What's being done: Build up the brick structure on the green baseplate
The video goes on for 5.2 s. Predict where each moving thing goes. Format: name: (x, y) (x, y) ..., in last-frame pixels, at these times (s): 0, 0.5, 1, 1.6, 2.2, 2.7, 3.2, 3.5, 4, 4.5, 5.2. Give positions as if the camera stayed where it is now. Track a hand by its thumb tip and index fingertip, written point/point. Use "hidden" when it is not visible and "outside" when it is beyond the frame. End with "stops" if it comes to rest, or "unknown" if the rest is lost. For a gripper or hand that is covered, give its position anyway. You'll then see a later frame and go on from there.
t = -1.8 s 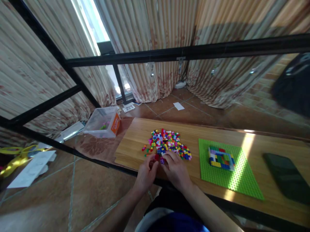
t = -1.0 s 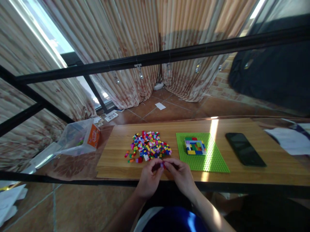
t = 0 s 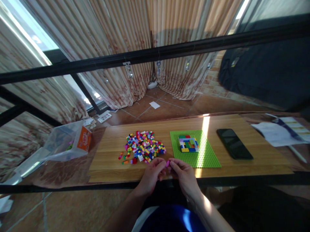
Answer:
small magenta brick: (168, 164) (160, 165) (157, 161) (175, 163) hidden hidden hidden hidden hidden hidden hidden
left hand: (166, 162)/(166, 164) (163, 163)/(161, 165) (158, 159)/(158, 163) (177, 162)/(176, 169) (175, 163)/(175, 167) (175, 164)/(175, 167) (174, 164)/(175, 167) (174, 164)/(175, 168) (172, 161)/(174, 165) (159, 156)/(169, 156) (172, 166)/(174, 164)
right hand: (170, 162)/(168, 161) (166, 161)/(165, 162) (159, 162)/(155, 158) (176, 167)/(172, 162) (190, 142)/(188, 140) (190, 142)/(189, 139) (190, 138)/(191, 136) (189, 138)/(192, 134) (188, 138)/(192, 134) (179, 161)/(176, 158) (172, 167)/(168, 164)

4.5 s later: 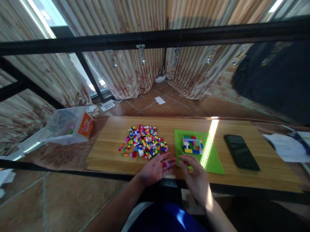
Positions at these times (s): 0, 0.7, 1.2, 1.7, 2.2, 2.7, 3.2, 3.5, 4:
small lavender brick: (168, 164) (171, 164) (183, 159) (195, 153) (191, 142) stops
small red brick: (164, 165) hidden hidden (170, 169) (170, 168) (171, 168) (171, 168) (172, 168) (161, 172)
left hand: (160, 153)/(170, 155) (173, 165)/(175, 164) (176, 170)/(178, 170) (172, 165)/(174, 166) (173, 166)/(175, 165) (173, 166)/(175, 165) (173, 166)/(175, 165) (173, 166)/(175, 165) (164, 171)/(166, 168)
right hand: (182, 162)/(179, 158) (173, 167)/(169, 163) (173, 169)/(167, 165) (194, 156)/(194, 153) (192, 142)/(190, 140) (193, 142)/(191, 138) (193, 138)/(195, 135) (191, 138)/(195, 134) (194, 145)/(193, 141)

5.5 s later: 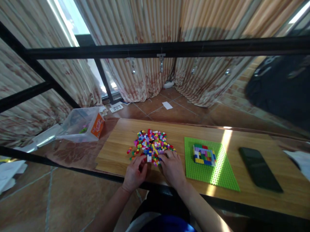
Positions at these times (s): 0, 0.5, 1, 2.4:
small blue brick: hidden hidden (205, 166) (212, 170)
right hand: (161, 160)/(158, 157) (160, 156)/(158, 158) (209, 161)/(202, 161) (215, 173)/(213, 167)

